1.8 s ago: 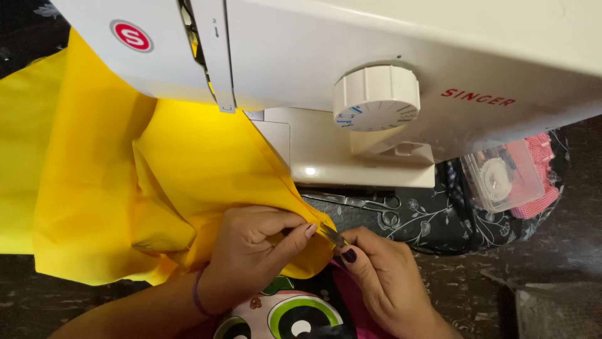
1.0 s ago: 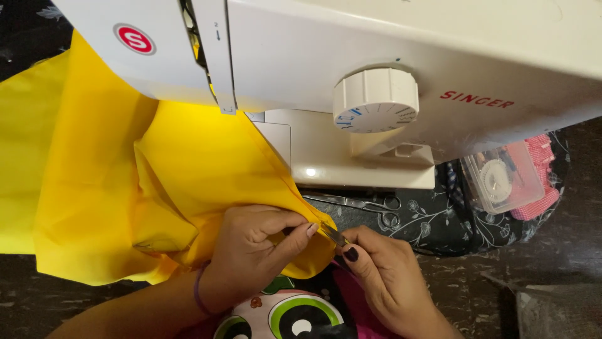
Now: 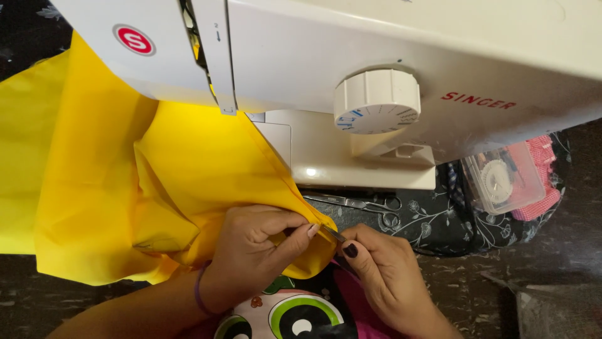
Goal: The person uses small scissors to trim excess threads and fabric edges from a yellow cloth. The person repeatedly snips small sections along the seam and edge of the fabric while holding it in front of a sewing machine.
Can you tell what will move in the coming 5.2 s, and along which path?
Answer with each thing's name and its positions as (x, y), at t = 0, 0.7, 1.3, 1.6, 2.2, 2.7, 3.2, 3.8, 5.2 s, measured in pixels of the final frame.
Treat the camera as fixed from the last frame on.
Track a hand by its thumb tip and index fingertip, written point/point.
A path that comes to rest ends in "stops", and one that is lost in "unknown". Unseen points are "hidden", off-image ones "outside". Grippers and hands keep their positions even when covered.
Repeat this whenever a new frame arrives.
small yellow-handled thread snips: (344, 242) (344, 242) (343, 241) (347, 238) (345, 216) (343, 210) (318, 241) (340, 244) (330, 243)
left hand: (317, 226)/(314, 240) (316, 227)/(311, 242) (317, 227)/(310, 243) (315, 229)/(313, 241) (314, 227)/(293, 252) (316, 216)/(311, 232) (309, 213)/(308, 224) (301, 233)/(287, 231) (292, 238)/(298, 218)
right hand: (350, 244)/(337, 253) (350, 243)/(335, 255) (347, 241)/(336, 254) (351, 238)/(342, 255) (335, 223)/(325, 221) (326, 213)/(322, 216) (312, 233)/(309, 222) (333, 247)/(314, 254) (317, 248)/(311, 238)

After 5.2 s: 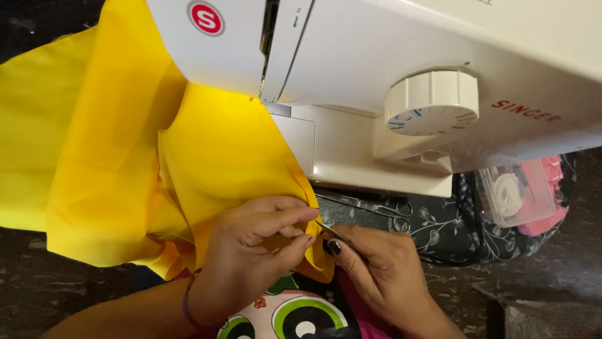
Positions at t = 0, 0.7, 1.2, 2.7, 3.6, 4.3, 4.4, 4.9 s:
small yellow-handled thread snips: (347, 243) (349, 244) (347, 242) (349, 240) (362, 238) (350, 235) stops
right hand: (334, 247)/(327, 237) (337, 248)/(322, 242) (336, 244)/(330, 262) (353, 230)/(337, 254) (371, 227)/(347, 256) (358, 225)/(343, 254) stops

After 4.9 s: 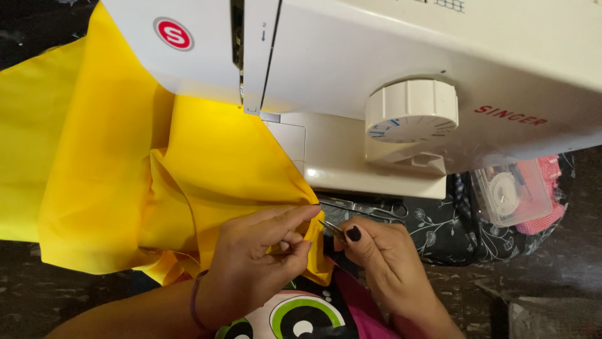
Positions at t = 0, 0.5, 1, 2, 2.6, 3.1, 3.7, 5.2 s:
small yellow-handled thread snips: (344, 237) (343, 238) (375, 227) (342, 241) (341, 246) (339, 247) (347, 253) (348, 253)
right hand: (349, 227)/(340, 258) (350, 226)/(337, 259) (387, 206)/(364, 228) (347, 236)/(341, 261) (348, 242)/(345, 267) (342, 244)/(349, 271) (356, 245)/(339, 276) (337, 246)/(325, 237)

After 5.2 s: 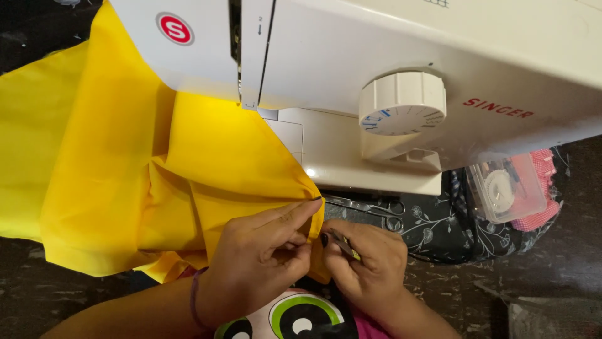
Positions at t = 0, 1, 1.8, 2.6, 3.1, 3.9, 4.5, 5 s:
golden yellow cloth: (178, 178) (179, 178) (178, 178) (160, 177) (157, 182) (153, 169) (141, 177) (163, 180)
small yellow-handled thread snips: (346, 248) (358, 259) (381, 215) (303, 258) (304, 256) (301, 204) (298, 273) (322, 279)
left hand: (294, 241)/(319, 203) (301, 241)/(320, 202) (301, 242)/(326, 211) (281, 248)/(277, 246) (278, 263)/(264, 267) (277, 248)/(275, 238) (278, 240)/(278, 216) (294, 243)/(303, 222)
right hand: (335, 241)/(323, 232) (336, 254)/(328, 255) (349, 208)/(353, 217) (293, 259)/(288, 260) (285, 261)/(283, 261) (280, 215)/(275, 220) (287, 264)/(275, 283) (313, 267)/(299, 284)

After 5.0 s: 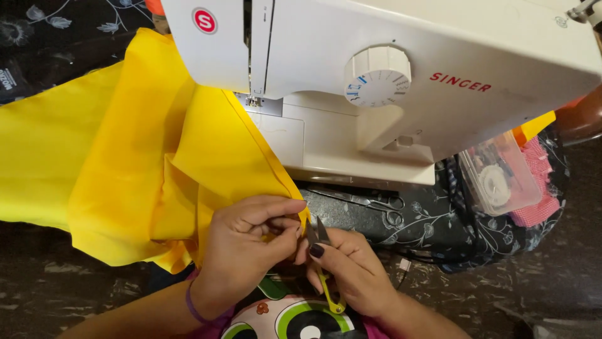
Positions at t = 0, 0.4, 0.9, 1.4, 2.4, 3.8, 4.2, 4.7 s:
small yellow-handled thread snips: (322, 258) (321, 260) (321, 256) (329, 247) (337, 232) (341, 197) (340, 195) (332, 209)
left hand: (296, 226)/(304, 205) (296, 225)/(305, 205) (296, 224)/(306, 207) (296, 222)/(306, 206) (307, 218)/(312, 190) (310, 211)/(302, 208) (302, 209)/(310, 210) (302, 209)/(305, 205)
right hand: (313, 246)/(301, 264) (311, 249)/(300, 269) (314, 245)/(303, 264) (321, 237)/(309, 253) (322, 220)/(305, 213) (312, 203)/(311, 206) (313, 200)/(312, 204) (357, 221)/(324, 209)

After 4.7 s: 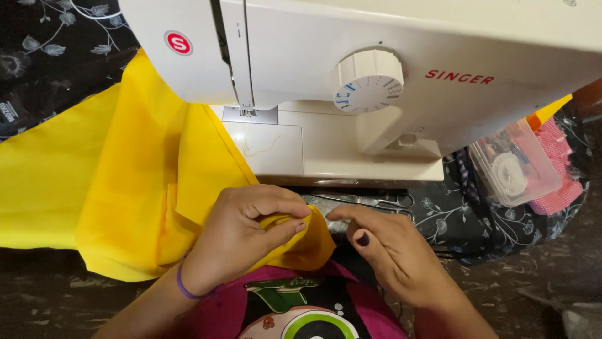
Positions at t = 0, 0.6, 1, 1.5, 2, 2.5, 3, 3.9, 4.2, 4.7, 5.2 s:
small yellow-handled thread snips: (337, 217) (327, 237) stops
left hand: (306, 220)/(309, 216) (309, 236)/(313, 225) (310, 239)/(317, 230) (310, 242)/(320, 231) (313, 240)/(324, 232) (313, 238)/(324, 229) (313, 240)/(325, 232) (313, 241)/(327, 233) (313, 244)/(327, 233) (314, 243)/(330, 231) (308, 245)/(319, 204)
right hand: (362, 232)/(329, 218) (330, 243)/(318, 241) (328, 239)/(321, 245) (331, 244)/(324, 247) (328, 243)/(324, 247) (329, 242)/(323, 246) (331, 244)/(322, 247) (327, 245)/(319, 248) (327, 242)/(326, 259) (326, 242)/(327, 257) (328, 239)/(319, 258)

